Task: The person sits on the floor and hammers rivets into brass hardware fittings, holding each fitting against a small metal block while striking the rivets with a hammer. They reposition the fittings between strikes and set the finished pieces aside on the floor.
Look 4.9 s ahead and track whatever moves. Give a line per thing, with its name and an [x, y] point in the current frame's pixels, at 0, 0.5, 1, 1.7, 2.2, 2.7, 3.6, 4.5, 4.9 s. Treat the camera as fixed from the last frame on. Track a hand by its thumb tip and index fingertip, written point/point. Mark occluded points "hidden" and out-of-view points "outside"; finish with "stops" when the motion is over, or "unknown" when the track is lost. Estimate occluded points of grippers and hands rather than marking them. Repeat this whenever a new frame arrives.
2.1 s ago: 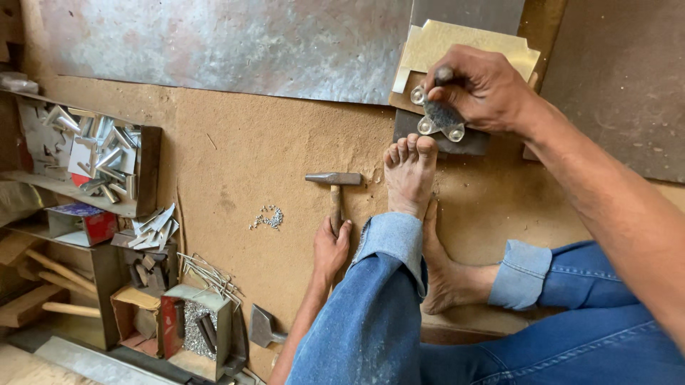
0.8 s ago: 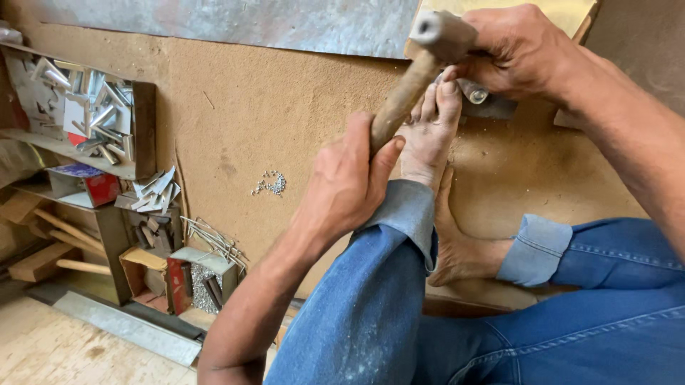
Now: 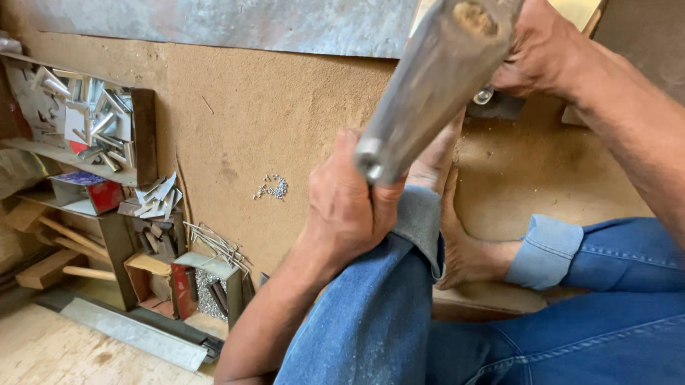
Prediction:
hammer with wooden handle: [417, 107] [414, 79] [423, 70] [391, 132] [428, 81] [425, 78] [389, 113] [462, 96] [461, 103]
left hand: [406, 152]/[380, 132] [403, 143]/[377, 130] [404, 143]/[374, 135] [405, 168]/[379, 136] [413, 147]/[386, 130] [410, 144]/[384, 129] [388, 165]/[370, 152] [441, 151]/[414, 127] [442, 150]/[418, 120]
right hand: [462, 66]/[444, 61] [457, 56]/[438, 49] [468, 58]/[451, 56] [460, 72]/[433, 64] [465, 69]/[450, 63] [465, 61]/[444, 58] [501, 60]/[503, 58] [487, 73]/[481, 70] [493, 70]/[483, 68]

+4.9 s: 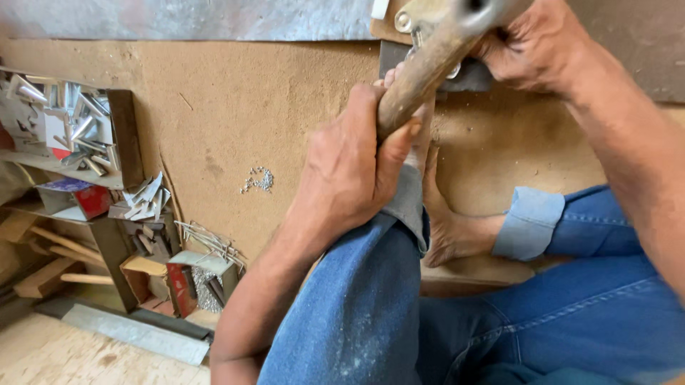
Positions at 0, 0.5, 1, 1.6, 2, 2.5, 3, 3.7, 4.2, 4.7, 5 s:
hammer with wooden handle: [426, 71] [425, 56] [431, 50] [427, 97] [406, 86] [430, 56] [427, 47] [361, 53] [396, 25] [389, 84] [354, 56]
left hand: [412, 120]/[386, 93] [416, 110]/[393, 79] [423, 106]/[393, 82] [408, 154]/[382, 112] [410, 121]/[383, 92] [417, 113]/[389, 83] [425, 106]/[393, 87] [374, 125]/[353, 109] [392, 83]/[363, 71] [414, 86]/[389, 67] [364, 119]/[350, 108]
right hand: [465, 40]/[454, 39] [464, 42]/[455, 31] [469, 38]/[456, 31] [464, 38]/[457, 38] [463, 37]/[456, 36] [464, 38]/[455, 33] [479, 27]/[467, 20] outside outside [482, 2]/outside outside

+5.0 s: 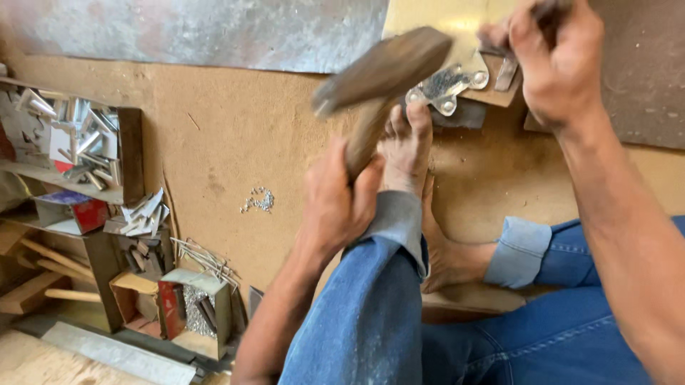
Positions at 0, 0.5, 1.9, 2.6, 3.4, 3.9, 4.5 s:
hammer with wooden handle: [372, 113] [332, 164] [335, 159] [339, 177] [337, 152] [315, 137] [399, 62]
steel punch: [519, 27] [469, 139] [548, 41] [544, 39] outside outside outside
brass latch fitting with lobed plate: [449, 48] [472, 28] [451, 52] [437, 56] [448, 63] stops
thin brown backing board: [460, 62] [460, 62] [463, 40] [450, 50] [447, 45] stops
left hand: [376, 161]/[364, 150] [346, 189]/[346, 197] [345, 182]/[341, 191] [377, 59]/[367, 54] [349, 162]/[332, 154] [325, 201]/[305, 171] [372, 156]/[367, 111]
right hand: [494, 50]/[495, 43] [469, 110]/[459, 96] [501, 52]/outside [530, 22]/[527, 17] outside outside outside

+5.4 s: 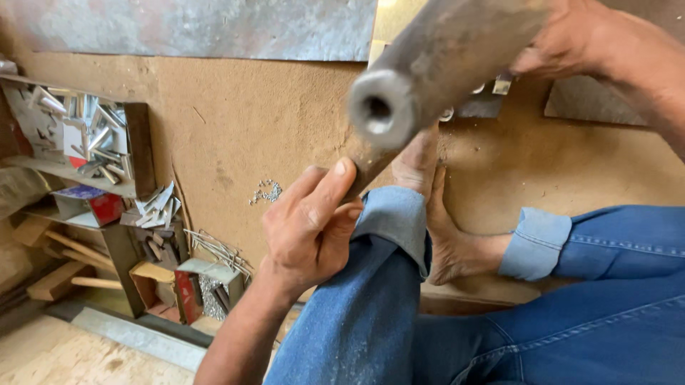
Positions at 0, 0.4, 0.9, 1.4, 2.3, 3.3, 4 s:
hammer with wooden handle: [401, 123] [415, 89] [400, 80] [417, 67] [418, 76] [419, 78] [426, 44]
steel punch: hidden hidden [463, 40] [458, 35] hidden hidden outside
left hand: [363, 195]/[352, 156] [373, 175]/[367, 134] [370, 170]/[358, 129] [371, 164]/[364, 119] [376, 158]/[369, 112] [375, 148]/[372, 99] [376, 143]/[370, 89]
right hand: [474, 59]/[461, 52] [472, 57]/[451, 56] [463, 51]/[457, 52] [458, 52]/[446, 47] [455, 41]/[438, 36] [455, 25]/[440, 25] [451, 16]/[442, 14]

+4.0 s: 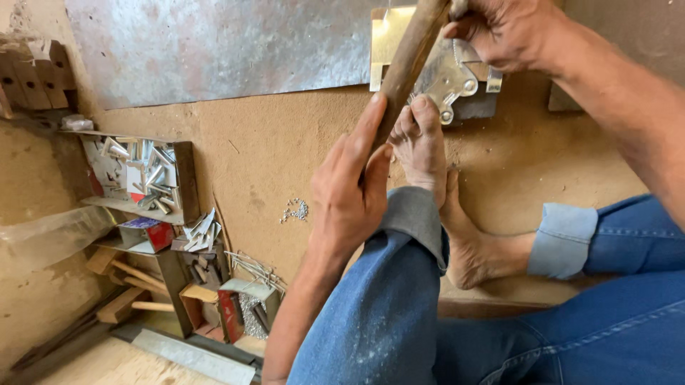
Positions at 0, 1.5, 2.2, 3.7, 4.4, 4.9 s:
hammer with wooden handle: [412, 53] [392, 85] [408, 66] [416, 50] [403, 62] [372, 79]
steel punch: [456, 15] [448, 50] [447, 41] hidden hidden hidden
left hand: [387, 146]/[376, 99] [384, 157]/[368, 116] [386, 150]/[375, 102] [390, 130]/[381, 77] [390, 124]/[376, 78] [372, 141]/[358, 101]
right hand: [452, 33]/[443, 33] [453, 63]/[444, 57] [453, 58]/[436, 50] [444, 32]/[443, 33] [447, 25]/[447, 28] outside

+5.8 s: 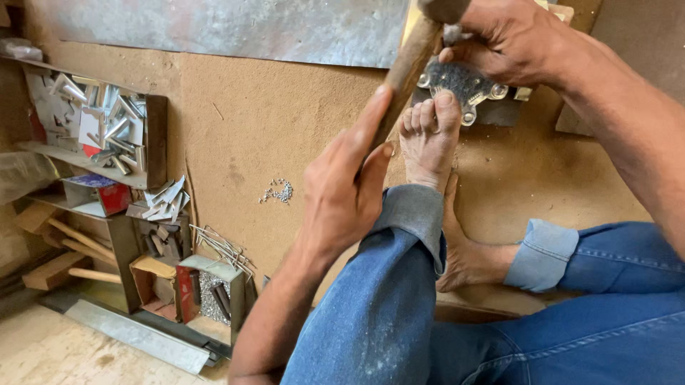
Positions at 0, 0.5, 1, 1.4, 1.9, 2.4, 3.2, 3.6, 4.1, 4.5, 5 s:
hammer with wooden handle: [412, 62] [417, 55] [427, 50] [428, 37] [428, 25] [436, 18] [438, 12] [410, 48] [425, 57] [419, 44] [425, 33]
steel punch: [451, 41] [453, 34] [460, 24] [465, 15] [472, 7] outside outside outside [472, 15] [459, 31] [462, 21]
left hand: [387, 149]/[377, 99] [385, 143]/[379, 94] [394, 137]/[388, 87] [397, 127]/[389, 74] [400, 118]/[392, 70] [400, 120]/[396, 68] [405, 112]/[401, 49] [397, 128]/[372, 76] [398, 138]/[391, 82] [392, 127]/[380, 74] [398, 120]/[387, 63]
right hand: [449, 51]/[444, 43] [445, 52]/[438, 44] [450, 43]/[432, 42] [458, 33]/[441, 29] [467, 21]/[462, 16] [470, 16]/[455, 9] [464, 9]/[456, 6] [463, 10]/[456, 6] [453, 52]/[450, 41] [453, 45]/[446, 35] [459, 37]/[464, 31]

